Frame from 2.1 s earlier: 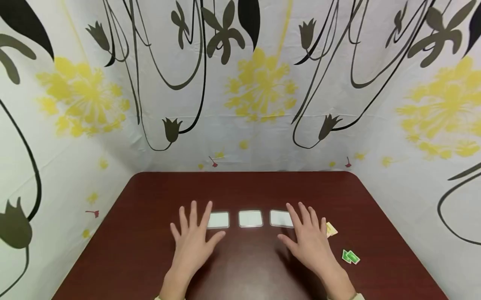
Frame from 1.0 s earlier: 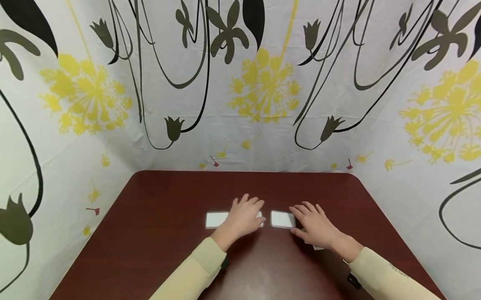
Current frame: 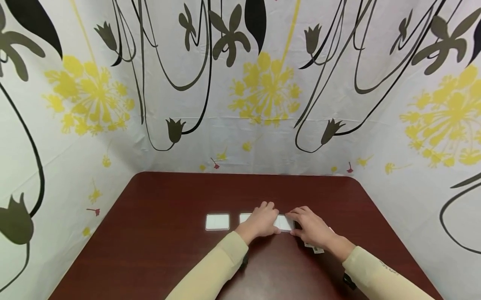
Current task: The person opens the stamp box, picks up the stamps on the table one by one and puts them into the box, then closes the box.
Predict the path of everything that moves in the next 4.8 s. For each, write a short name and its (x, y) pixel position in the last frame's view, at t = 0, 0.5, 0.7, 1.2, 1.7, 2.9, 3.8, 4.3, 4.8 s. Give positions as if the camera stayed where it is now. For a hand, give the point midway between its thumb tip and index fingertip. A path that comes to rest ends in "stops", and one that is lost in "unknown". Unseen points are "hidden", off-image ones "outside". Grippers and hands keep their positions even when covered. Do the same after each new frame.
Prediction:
clear plastic box lid: (283, 223) (283, 222) (284, 221) (284, 222) (284, 221) (281, 202) stops
left hand: (284, 223) (283, 225) (283, 226) (284, 225) (284, 224) (279, 203) (278, 199) (276, 199) (259, 197)
right hand: (292, 224) (292, 223) (292, 223) (292, 223) (293, 222) (291, 203) (289, 200) (288, 198) (277, 201)

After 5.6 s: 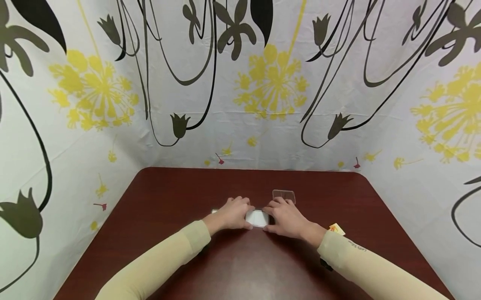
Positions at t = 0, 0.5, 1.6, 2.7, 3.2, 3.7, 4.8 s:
clear plastic box lid: (257, 217) (258, 218) (258, 217) (257, 217) (257, 216) (257, 209) (255, 194)
left hand: (258, 220) (257, 220) (256, 221) (256, 221) (257, 220) (256, 212) (256, 195)

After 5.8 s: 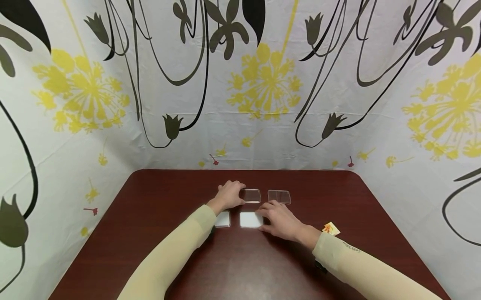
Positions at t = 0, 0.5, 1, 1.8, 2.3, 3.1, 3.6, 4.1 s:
left hand: (250, 194) (249, 193) (243, 196) (222, 219) (220, 221) stops
right hand: (261, 221) (261, 221) (254, 215) (229, 218) stops

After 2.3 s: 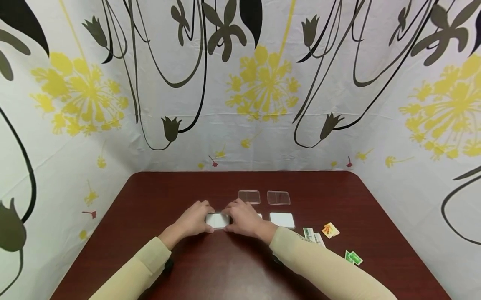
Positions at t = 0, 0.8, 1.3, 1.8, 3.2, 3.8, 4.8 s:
clear plastic box lid: (218, 220) (218, 220) (218, 221) (217, 220) (217, 222) (218, 214) (218, 196)
right hand: (227, 222) (227, 224) (228, 224) (228, 223) (226, 224) (229, 216) (227, 196)

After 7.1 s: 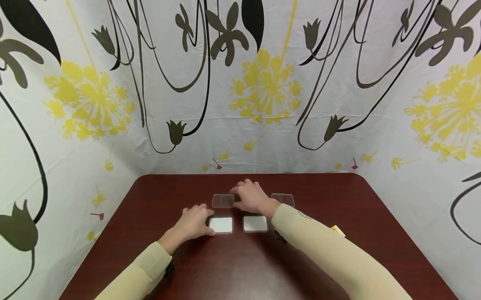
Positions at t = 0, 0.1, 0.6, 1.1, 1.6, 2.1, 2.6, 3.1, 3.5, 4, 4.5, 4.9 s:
left hand: (219, 224) (221, 222) (231, 215) (246, 217) (261, 217) (270, 220) (279, 221) (284, 226) stops
right hand: (236, 199) (238, 199) (249, 200) (271, 209) (302, 219) (334, 221) (339, 230) (339, 231) (338, 231) (340, 231) (340, 231) (339, 226)

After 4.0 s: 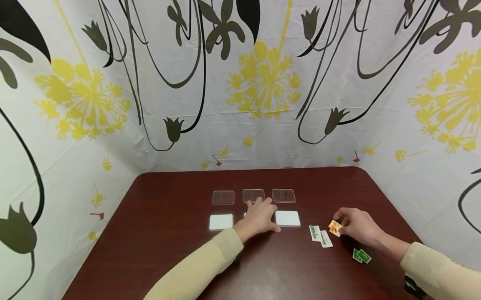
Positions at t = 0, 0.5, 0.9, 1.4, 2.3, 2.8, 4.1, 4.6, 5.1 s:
orange postage stamp: (335, 228) (331, 223) (332, 221) (328, 215) (306, 211) (293, 215) stops
right hand: (341, 226) (342, 226) (340, 221) (337, 215) (313, 208) (301, 212) (299, 212) (300, 203) (317, 198)

